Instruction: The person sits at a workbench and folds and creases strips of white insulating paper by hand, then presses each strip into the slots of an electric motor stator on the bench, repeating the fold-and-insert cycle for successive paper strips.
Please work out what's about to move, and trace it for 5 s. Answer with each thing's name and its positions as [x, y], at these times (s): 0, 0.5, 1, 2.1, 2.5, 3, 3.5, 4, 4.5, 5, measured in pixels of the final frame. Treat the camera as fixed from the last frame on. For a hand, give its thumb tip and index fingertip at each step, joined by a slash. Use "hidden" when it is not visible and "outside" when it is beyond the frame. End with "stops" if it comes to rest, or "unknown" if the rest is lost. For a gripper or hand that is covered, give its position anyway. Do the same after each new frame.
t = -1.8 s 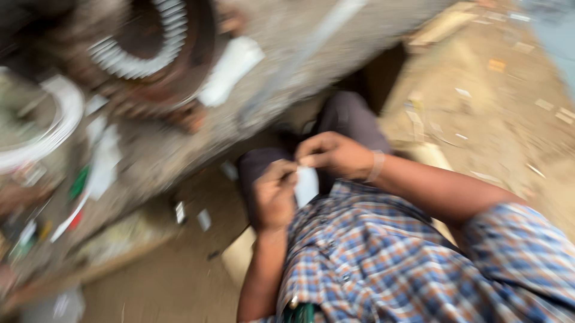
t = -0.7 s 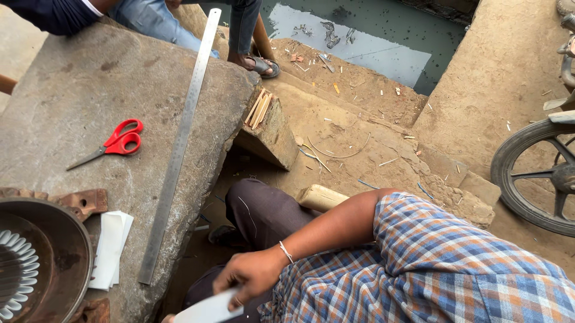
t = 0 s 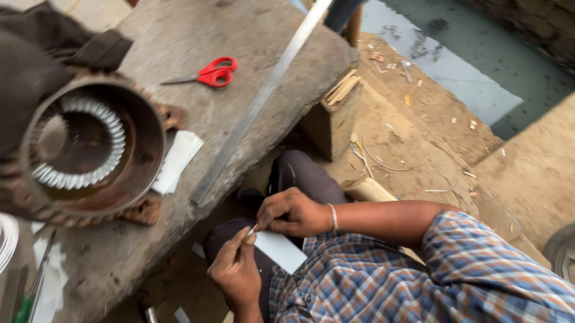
white insulating paper strip: [279, 250] [284, 247] [284, 244] [276, 244] [268, 248] [275, 240] [247, 247] [176, 222] [194, 195] [200, 200]
long steel ruler: [270, 83] [270, 83] [270, 83] [270, 83] [270, 83] [270, 83] [270, 83] [276, 65] [281, 49] [279, 66]
left hand: [250, 235]/[243, 229] [257, 230]/[252, 226] [262, 226]/[257, 223] [261, 230]/[263, 231] [249, 236]/[250, 233] [261, 236]/[261, 234] [234, 238]/[233, 241] [208, 208]/[202, 202] [237, 192]/[218, 176] [233, 202]/[224, 179]
right hand: [268, 227]/[261, 227] [272, 222]/[266, 219] [271, 218]/[271, 218] [273, 224]/[271, 225] [266, 229]/[260, 233] [267, 227]/[265, 229] [264, 243]/[258, 232] [245, 193]/[227, 176] [220, 159]/[208, 156] [221, 172]/[205, 168]

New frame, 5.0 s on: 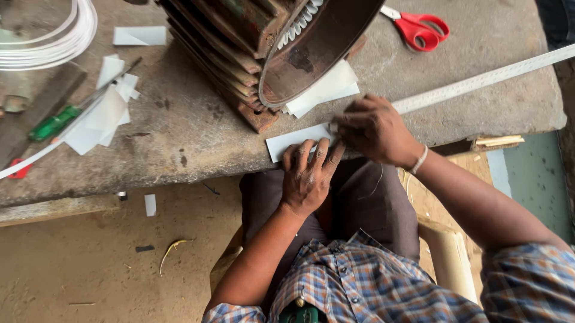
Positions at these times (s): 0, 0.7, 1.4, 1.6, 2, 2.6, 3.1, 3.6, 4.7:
white insulating paper strip: [299, 141] [301, 138] [296, 137] [287, 136] [297, 135] [298, 133] [298, 134] [299, 134] [314, 186]
long steel ruler: [481, 81] [482, 83] [489, 81] [487, 80] [487, 85] [487, 84] [480, 90] [476, 86] [463, 90]
left hand: [327, 165]/[339, 141] [330, 160]/[325, 138] [272, 163]/[282, 158] [282, 162]/[288, 151] [348, 167]/[332, 137] [351, 166]/[334, 131] [324, 159]/[335, 136] [329, 159]/[322, 134] [310, 188]/[301, 171]
right hand: [343, 133]/[333, 118] [349, 145]/[338, 131] [359, 115]/[354, 107] [357, 117]/[350, 108] [348, 125]/[339, 115] [346, 127]/[337, 115] [336, 118]/[330, 104] [341, 133]/[331, 118] [326, 200]/[319, 186]

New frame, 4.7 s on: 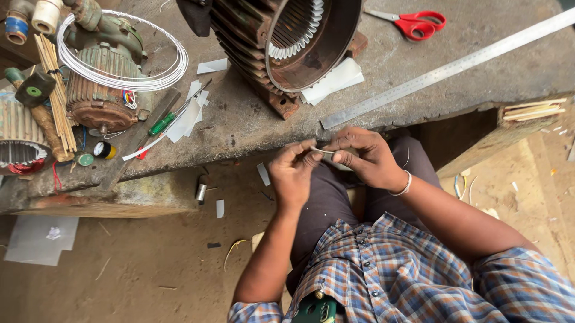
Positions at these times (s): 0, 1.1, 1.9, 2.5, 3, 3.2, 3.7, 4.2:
white insulating paper strip: [325, 154] [276, 70] [273, 72] [269, 67] [271, 62] [268, 53] [262, 48] [261, 54]
left hand: [323, 157]/[316, 144] [258, 112]/[245, 106] [256, 118]/[243, 111] [257, 119]/[246, 111] stops
right hand: [333, 163]/[328, 153] [269, 38]/[266, 41] [261, 41]/[258, 41] [259, 35]/[252, 33] [269, 40]/[261, 47] [266, 30]/[255, 33] [268, 39]/[258, 42] [260, 45]/[274, 32]

